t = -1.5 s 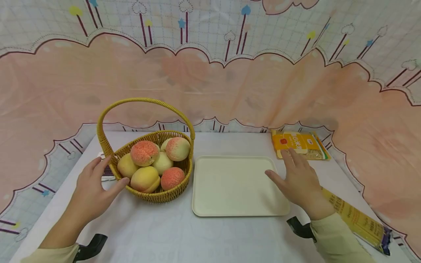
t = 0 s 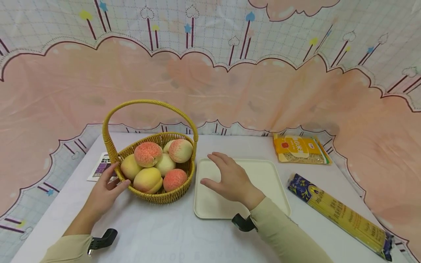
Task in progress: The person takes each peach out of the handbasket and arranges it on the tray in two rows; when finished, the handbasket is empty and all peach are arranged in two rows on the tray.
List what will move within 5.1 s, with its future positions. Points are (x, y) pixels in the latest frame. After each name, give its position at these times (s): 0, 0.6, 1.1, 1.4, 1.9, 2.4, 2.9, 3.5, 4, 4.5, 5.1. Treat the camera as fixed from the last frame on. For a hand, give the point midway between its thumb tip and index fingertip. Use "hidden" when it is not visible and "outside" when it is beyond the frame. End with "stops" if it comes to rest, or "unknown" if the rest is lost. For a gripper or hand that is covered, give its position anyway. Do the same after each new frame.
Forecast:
red speckled peach: (148, 154) (148, 154) (148, 154) (148, 154) (148, 154) (150, 155) (150, 155) (153, 156) (155, 157) (159, 160) (168, 161)
right hand: (201, 168) (179, 164) (167, 160) (158, 159) (151, 155) (146, 155) (144, 154) (148, 154) (149, 155) (153, 159) (162, 160)

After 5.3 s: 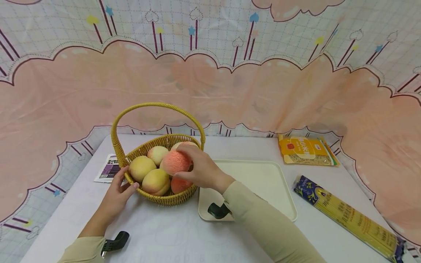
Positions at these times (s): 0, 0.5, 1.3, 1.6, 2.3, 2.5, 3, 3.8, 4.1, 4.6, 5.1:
red speckled peach: (176, 164) (188, 168) (206, 169) (215, 166) (215, 163) (213, 162) stops
right hand: (171, 163) (184, 168) (204, 168) (212, 166) (212, 162) (210, 160) (209, 161) (207, 162) (207, 162) (208, 162) (209, 159)

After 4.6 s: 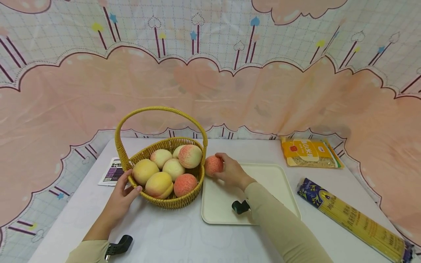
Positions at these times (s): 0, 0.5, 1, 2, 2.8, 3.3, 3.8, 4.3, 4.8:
right hand: (210, 164) (211, 162) (200, 166) (173, 157) (172, 157) (172, 161) (174, 161) (177, 159) (179, 163)

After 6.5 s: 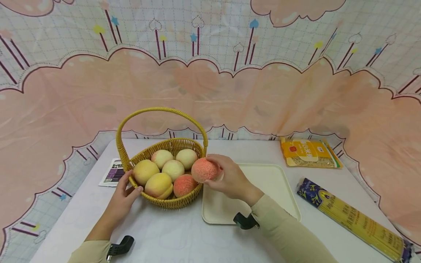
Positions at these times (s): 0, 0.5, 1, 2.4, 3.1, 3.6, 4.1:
red and cream peach: (205, 171) (226, 170) (235, 168) stops
right hand: (202, 170) (223, 169) (231, 166) (232, 162) (224, 158) (202, 167) (185, 174)

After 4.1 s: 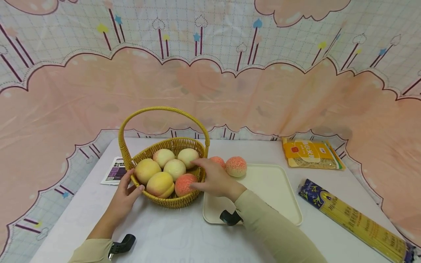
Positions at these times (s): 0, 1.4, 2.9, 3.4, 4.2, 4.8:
deep red peach: (187, 185) (186, 184) (192, 174) (206, 172) (237, 169) (253, 168)
right hand: (186, 174) (177, 180) (186, 170) (200, 169) (231, 166) (248, 163)

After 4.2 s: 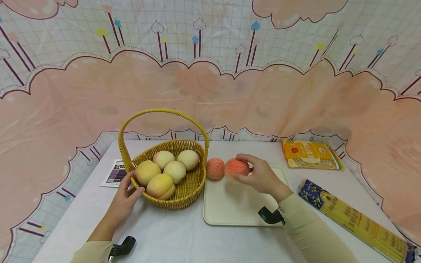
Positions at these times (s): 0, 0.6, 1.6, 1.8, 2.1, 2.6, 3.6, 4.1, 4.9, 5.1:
deep red peach: (237, 170) (252, 169) (258, 169) (256, 169) stops
right hand: (231, 167) (247, 164) (252, 164) (250, 164) (251, 162) (253, 165) (251, 164) (253, 164) (231, 161) (215, 164)

